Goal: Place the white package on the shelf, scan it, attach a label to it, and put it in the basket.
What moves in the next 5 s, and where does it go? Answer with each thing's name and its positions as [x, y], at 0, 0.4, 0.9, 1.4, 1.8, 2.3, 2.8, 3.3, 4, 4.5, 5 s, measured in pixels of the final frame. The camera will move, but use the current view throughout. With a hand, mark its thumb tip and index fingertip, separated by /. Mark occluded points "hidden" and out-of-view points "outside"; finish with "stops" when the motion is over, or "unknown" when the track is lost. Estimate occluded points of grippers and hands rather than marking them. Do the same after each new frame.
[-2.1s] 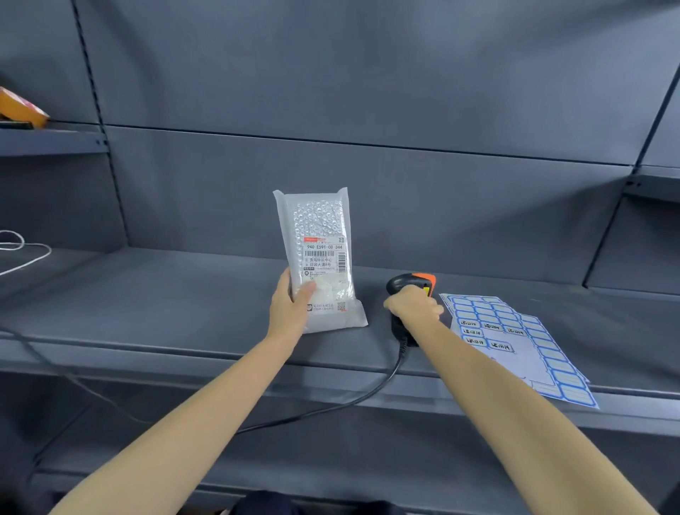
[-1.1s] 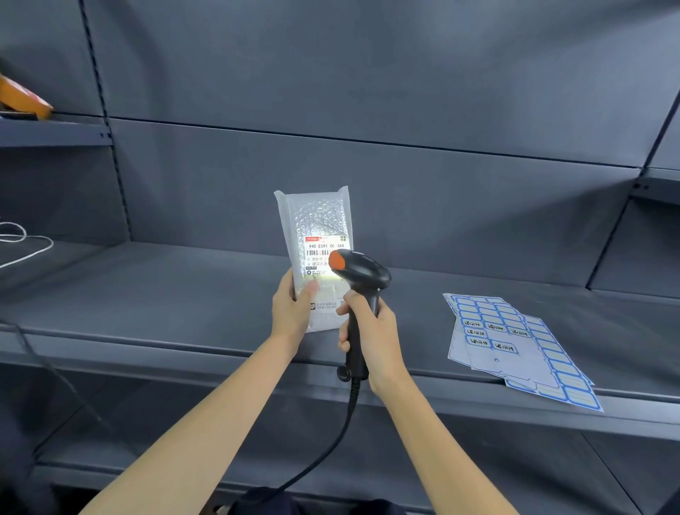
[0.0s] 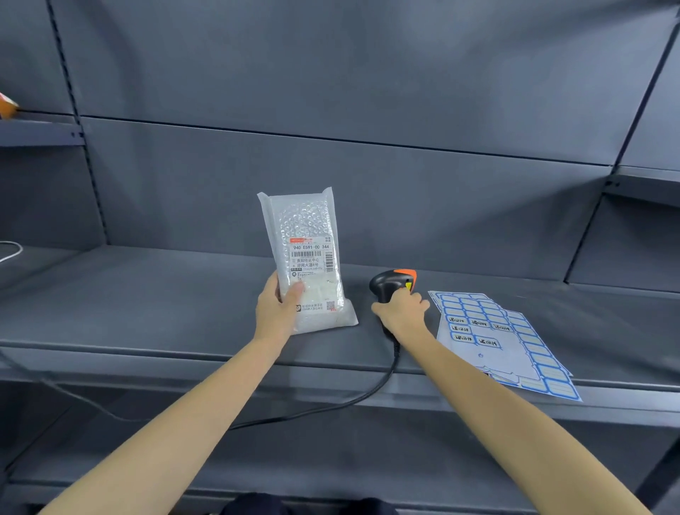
narrow white bubble package with red logo: [306, 261] [309, 305] [323, 316] [307, 327] stops
sheet of blue-bordered labels: [484, 334] [484, 334] [480, 334] [483, 322] [427, 260] [334, 287] [330, 289] [324, 290] [273, 270] [231, 269] [234, 267]
small blue-bordered handwritten sticker: [489, 343] [489, 343] [489, 343] [485, 332] [422, 254] [335, 275] [340, 277] [332, 279] [349, 259] [322, 306] [318, 311]
small blue-bordered handwritten sticker: [457, 320] [457, 320] [457, 320] [459, 316] [392, 233] hidden hidden hidden [240, 236] [195, 236] [197, 236]
left hand: [299, 282]/[294, 269] [293, 299]/[286, 298] [304, 304]/[293, 293] [302, 291]/[280, 280] [335, 242]/[320, 247] [312, 268]/[316, 261] [317, 266]/[318, 260] [309, 270]/[311, 263] [254, 259]/[253, 243] [208, 260]/[205, 241] [212, 259]/[209, 239]
right hand: [378, 305]/[397, 303] [379, 306]/[402, 300] [477, 323]/[491, 321] [496, 332]/[516, 334] [427, 240]/[429, 235] [351, 256]/[360, 234] [342, 275]/[341, 260] [341, 276]/[335, 274] [354, 256]/[353, 257] [321, 305]/[325, 301] [317, 316]/[325, 334]

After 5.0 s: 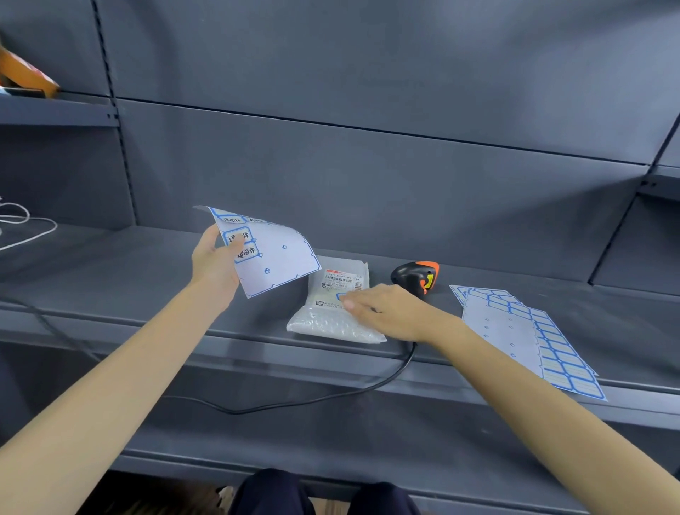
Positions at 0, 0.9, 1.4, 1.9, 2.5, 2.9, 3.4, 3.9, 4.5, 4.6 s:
narrow white bubble package with red logo: [336, 303] [336, 303] [358, 304] [367, 282] [515, 294] outside outside outside outside outside
sheet of blue-bordered labels: [267, 251] [454, 254] [507, 328] stops
small blue-bordered handwritten sticker: [345, 297] [349, 295] [351, 295] [354, 282] [485, 294] outside outside outside outside outside
small blue-bordered handwritten sticker: [231, 219] [426, 230] [480, 318] stops
left hand: [245, 242]/[242, 222] [325, 257]/[316, 234] [342, 291]/[323, 289] [343, 281]/[327, 263] [472, 291]/[443, 263] [668, 393]/[623, 348] outside outside outside outside
right hand: [345, 303]/[350, 321] [472, 238]/[463, 231] [531, 326]/[542, 320] [501, 299]/[509, 288] [576, 316]/[590, 303] outside outside outside outside outside

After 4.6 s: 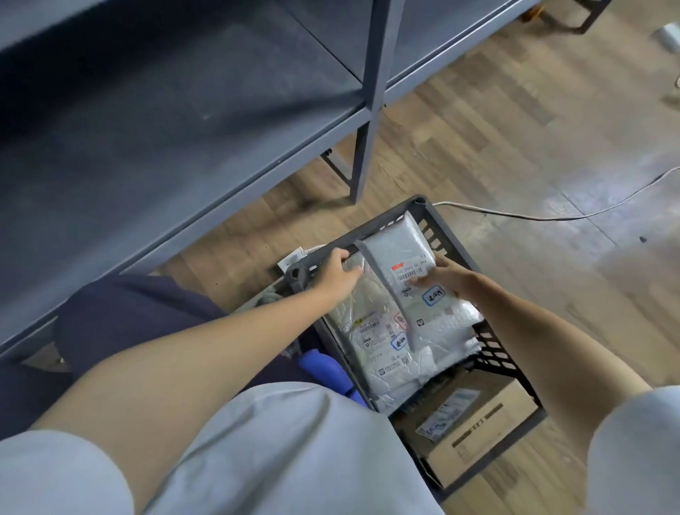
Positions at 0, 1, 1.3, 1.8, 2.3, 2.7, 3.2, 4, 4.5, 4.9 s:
narrow white bubble package with red logo: [414, 280] [427, 311] [427, 311] hidden hidden hidden hidden hidden hidden hidden
left hand: [358, 264]/[347, 251] [291, 230]/[280, 196] [197, 210]/[177, 171] outside outside outside outside outside outside outside
right hand: [412, 290]/[409, 274] [402, 246]/[405, 235] [289, 183]/[297, 149] outside outside outside outside outside outside outside

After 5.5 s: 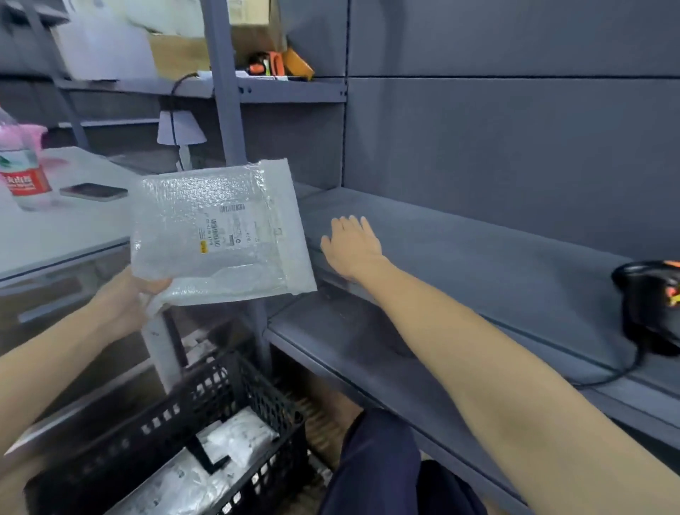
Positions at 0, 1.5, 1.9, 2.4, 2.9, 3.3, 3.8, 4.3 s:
black and orange barcode scanner: [648, 303] [648, 303] [648, 303] [642, 296] [659, 292] outside outside [662, 276]
wide white bubble mailer with yellow logo: [221, 235] [550, 197] [563, 168] [524, 170] [540, 205] [544, 210] [614, 229] [608, 228]
left hand: [175, 285]/[187, 254] [450, 205]/[417, 196] [563, 222]/[541, 224] [491, 216]/[477, 207] [489, 233]/[482, 222] [495, 238]/[488, 229] [542, 255]/[540, 248] [541, 256]/[539, 248]
right hand: [328, 234]/[338, 221] [618, 195]/[624, 199] [617, 205]/[617, 216] outside [630, 298]/outside [658, 260]/outside [675, 252]/[673, 264] [619, 274]/[620, 284]

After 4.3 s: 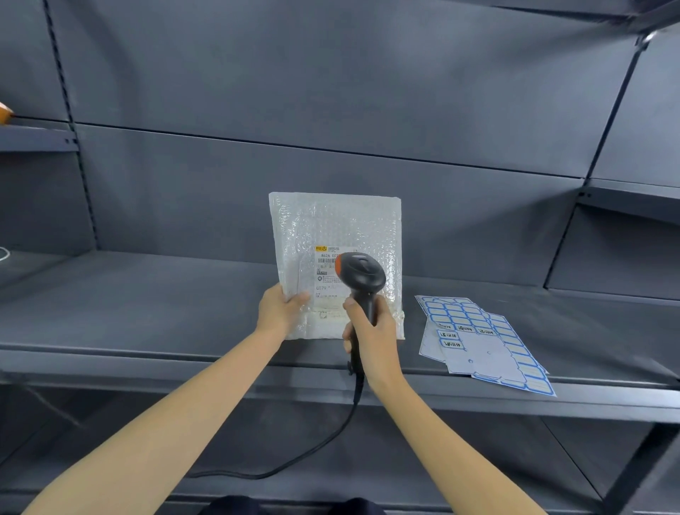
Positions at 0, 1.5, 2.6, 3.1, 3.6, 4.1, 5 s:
black and orange barcode scanner: [362, 299] [384, 287] [361, 300] stops
sheet of blue-bordered labels: [469, 337] [469, 337] [465, 336] [470, 304] [340, 272] [301, 295] [294, 301]
wide white bubble mailer with yellow logo: [336, 265] [288, 302] [289, 310] [247, 311] stops
small blue-bordered handwritten sticker: [445, 326] [445, 326] [445, 326] [445, 304] [304, 250] [279, 284] [288, 283]
left hand: [305, 293]/[303, 286] [261, 317]/[242, 288] [260, 311]/[253, 298] [261, 311]/[252, 299] [271, 244]/[295, 271] [277, 268]/[289, 265] [274, 273]/[291, 267]
right hand: [346, 300]/[351, 306] [373, 296]/[390, 291] [471, 343]/[490, 328] [468, 303]/[477, 298] [346, 259]/[347, 249] [317, 280]/[325, 258] [302, 277]/[296, 282]

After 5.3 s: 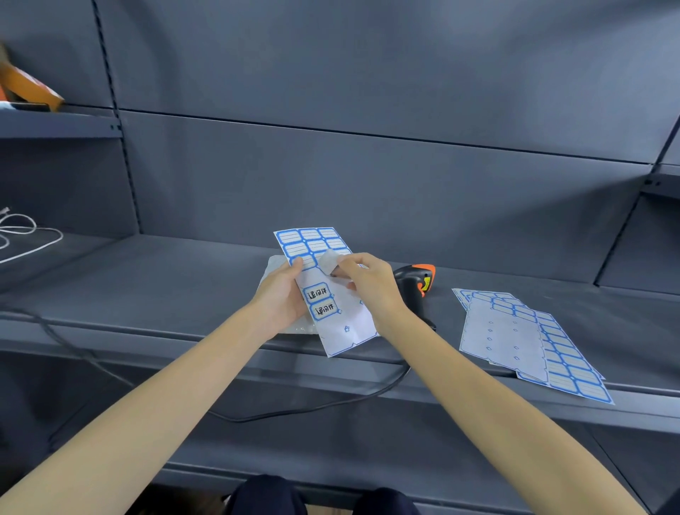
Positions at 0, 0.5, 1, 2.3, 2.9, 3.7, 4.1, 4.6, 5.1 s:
sheet of blue-bordered labels: [326, 291] [316, 291] [254, 285] [301, 282] [509, 302] [530, 341] stops
wide white bubble mailer with yellow logo: [292, 299] [292, 299] [292, 299] [292, 299] [324, 300] [322, 287] [504, 318] outside outside
small blue-bordered handwritten sticker: [327, 263] [320, 266] [345, 274] hidden [341, 299] [334, 279] [482, 305] outside outside
left hand: [303, 260]/[321, 253] [302, 266]/[310, 258] [228, 261]/[233, 250] [278, 254]/[284, 244] [290, 291]/[257, 289] [274, 281]/[264, 269] [409, 291]/[396, 269] [647, 460]/[631, 423] outside
right hand: [338, 262]/[334, 267] [331, 261]/[328, 267] [349, 270]/[349, 275] [314, 257]/[312, 261] [515, 291]/[517, 294] [482, 281]/[494, 263] [569, 288]/[588, 263] outside outside

